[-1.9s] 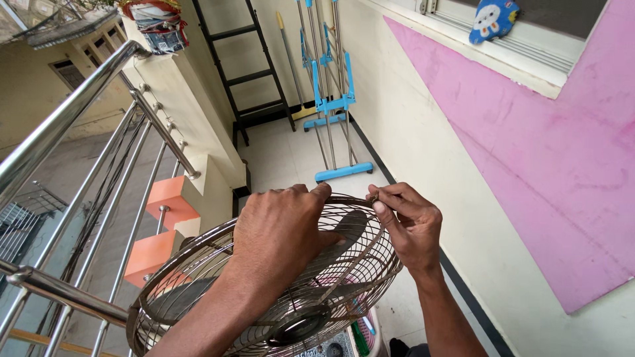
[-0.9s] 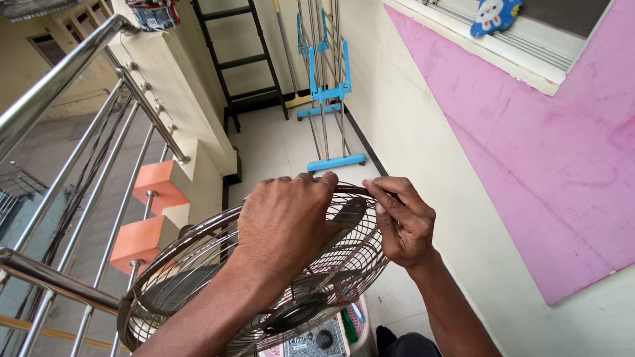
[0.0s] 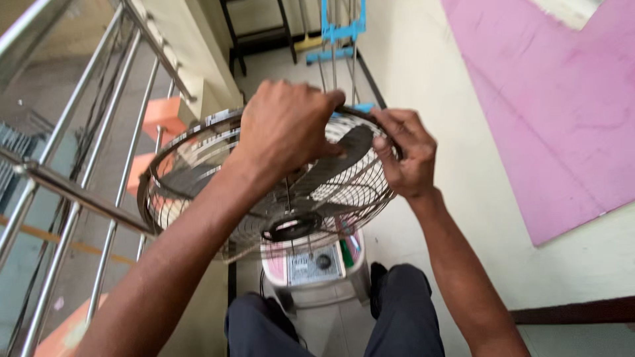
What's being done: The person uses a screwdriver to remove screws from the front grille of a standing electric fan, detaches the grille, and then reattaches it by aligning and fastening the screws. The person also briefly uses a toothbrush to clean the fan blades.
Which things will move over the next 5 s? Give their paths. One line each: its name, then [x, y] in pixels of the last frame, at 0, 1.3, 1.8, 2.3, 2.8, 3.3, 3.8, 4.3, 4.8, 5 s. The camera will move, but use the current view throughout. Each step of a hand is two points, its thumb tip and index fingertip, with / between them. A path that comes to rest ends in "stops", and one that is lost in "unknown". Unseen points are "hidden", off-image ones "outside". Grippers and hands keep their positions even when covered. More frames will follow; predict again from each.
electric fan with wire grille: [276, 186] [273, 190] [273, 197] [264, 193] [264, 193] [270, 193] [267, 194] [275, 194] [276, 183] [279, 183]
green and yellow screwdriver: [345, 249] [379, 253] [431, 163] [436, 133] [429, 144] [419, 165] [414, 161] [419, 178] [481, 182] [378, 234]
left hand: [338, 160]/[325, 116] [344, 165]/[334, 112] [348, 172]/[342, 118] [345, 169]/[337, 119] [346, 169]/[343, 117] [343, 170]/[360, 98] [343, 168]/[363, 107] [347, 165]/[361, 103] [331, 160]/[342, 104] [335, 165]/[337, 103]
right hand: [374, 137]/[374, 112] [387, 255]/[384, 271] [435, 193]/[429, 183] [435, 166]/[415, 167] [439, 174]/[414, 173] [427, 186]/[422, 147] [430, 198]/[422, 150] [419, 200]/[419, 161] [464, 196]/[447, 200] [377, 241]/[383, 241]

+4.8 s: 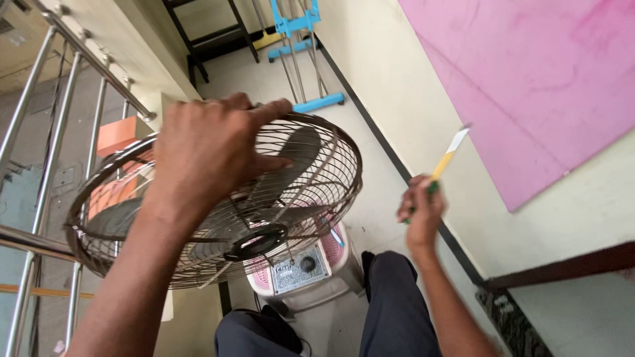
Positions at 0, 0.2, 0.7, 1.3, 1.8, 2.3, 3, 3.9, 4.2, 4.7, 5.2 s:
electric fan with wire grille: [218, 201] [219, 202] [242, 192] [253, 195] [249, 191] [245, 186] [216, 181] [202, 183] [210, 184] [216, 180] [204, 180]
green and yellow screwdriver: [440, 169] [358, 233] [329, 247] [327, 244] [323, 249] stops
left hand: [273, 170]/[277, 111] [278, 174]/[271, 111] [271, 171]/[267, 106] [270, 165]/[272, 112] [269, 161]/[269, 110] [269, 159]/[267, 107] [278, 257]/[255, 237] [276, 250]/[276, 245] [273, 254]/[269, 238] [261, 254]/[256, 231] [266, 248]/[267, 248]
right hand: [426, 185]/[411, 191] [357, 239]/[363, 239] [337, 264]/[339, 246] [333, 263]/[334, 244] [334, 270]/[330, 248] [316, 236]/[314, 214] [305, 224]/[302, 218] [301, 225]/[297, 219] [305, 227]/[303, 221] [306, 224]/[306, 216] [304, 222]/[305, 213]

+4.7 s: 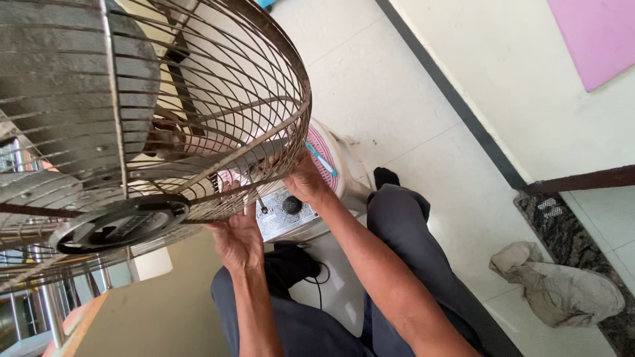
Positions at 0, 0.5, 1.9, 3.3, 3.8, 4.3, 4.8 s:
electric fan with wire grille: [124, 139] [124, 138] [120, 140] [117, 144] [114, 148] stops
left hand: [218, 223]/[213, 191] [250, 201]/[250, 200] [245, 193]/[235, 187] [244, 191]/[240, 188] [242, 190]/[238, 186] stops
right hand: [279, 168]/[278, 158] [276, 167]/[275, 154] [298, 151]/[286, 140] [298, 140]/[293, 133] [296, 132]/[285, 136] [295, 137]/[286, 140] [282, 150]/[280, 143]

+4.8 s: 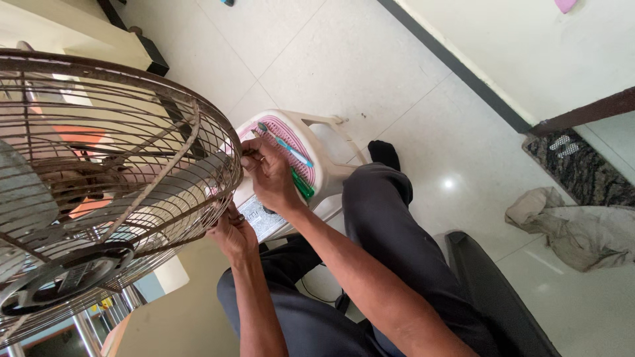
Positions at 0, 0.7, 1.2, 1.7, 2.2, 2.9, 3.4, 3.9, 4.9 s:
electric fan with wire grille: [74, 190] [72, 186] [85, 189] [89, 183] [100, 185] [97, 179] [98, 173] [93, 178] [89, 183]
left hand: [219, 203]/[215, 197] [243, 193]/[237, 174] [247, 181]/[249, 174] [244, 185]/[248, 181] [236, 188]/[245, 179] [239, 187]/[241, 166] [242, 185]/[255, 177] [247, 183]/[254, 177] [240, 183]/[249, 172]
right hand: [239, 160]/[236, 154] [244, 157]/[240, 153] [241, 159]/[241, 154] [247, 157]/[243, 157] [243, 158]/[242, 154] [244, 159]/[249, 140] [244, 156]/[243, 144] [244, 154]/[244, 139] [243, 156]/[239, 149]

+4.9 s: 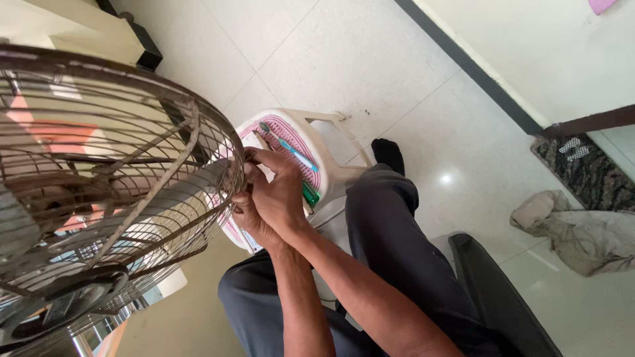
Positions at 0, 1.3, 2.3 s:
electric fan with wire grille: [71, 198] [36, 204] [11, 212]
left hand: [241, 193]/[251, 179] [253, 198]/[256, 180] outside
right hand: [245, 163]/[240, 156] [250, 170]/[242, 149] [256, 163]/[247, 139]

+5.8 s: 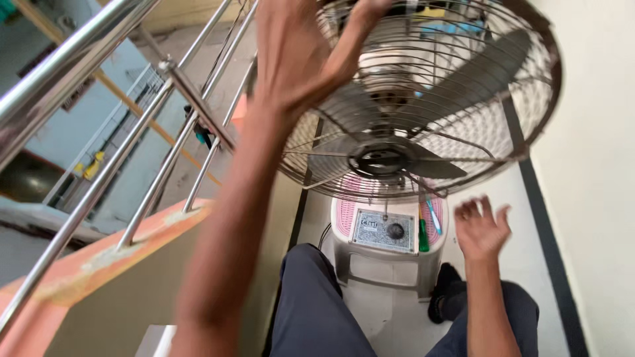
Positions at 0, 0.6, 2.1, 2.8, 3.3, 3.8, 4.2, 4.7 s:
electric fan with wire grille: [397, 104] [378, 107] [308, 156] [303, 156] [317, 148] stops
left hand: [365, 10]/outside [294, 194]/[293, 180] [335, 210]/[331, 203] [302, 208]/[317, 201] [320, 197]/[337, 187] [318, 196]/[328, 185] [330, 191]/[331, 182] [329, 189]/[328, 182]
right hand: [510, 206]/[484, 201] [386, 236]/[396, 226] [261, 221]/[254, 203] [276, 203]/[265, 186] [275, 196]/[269, 182] [278, 187]/[273, 174] [282, 191]/[275, 172] [289, 188]/[275, 175]

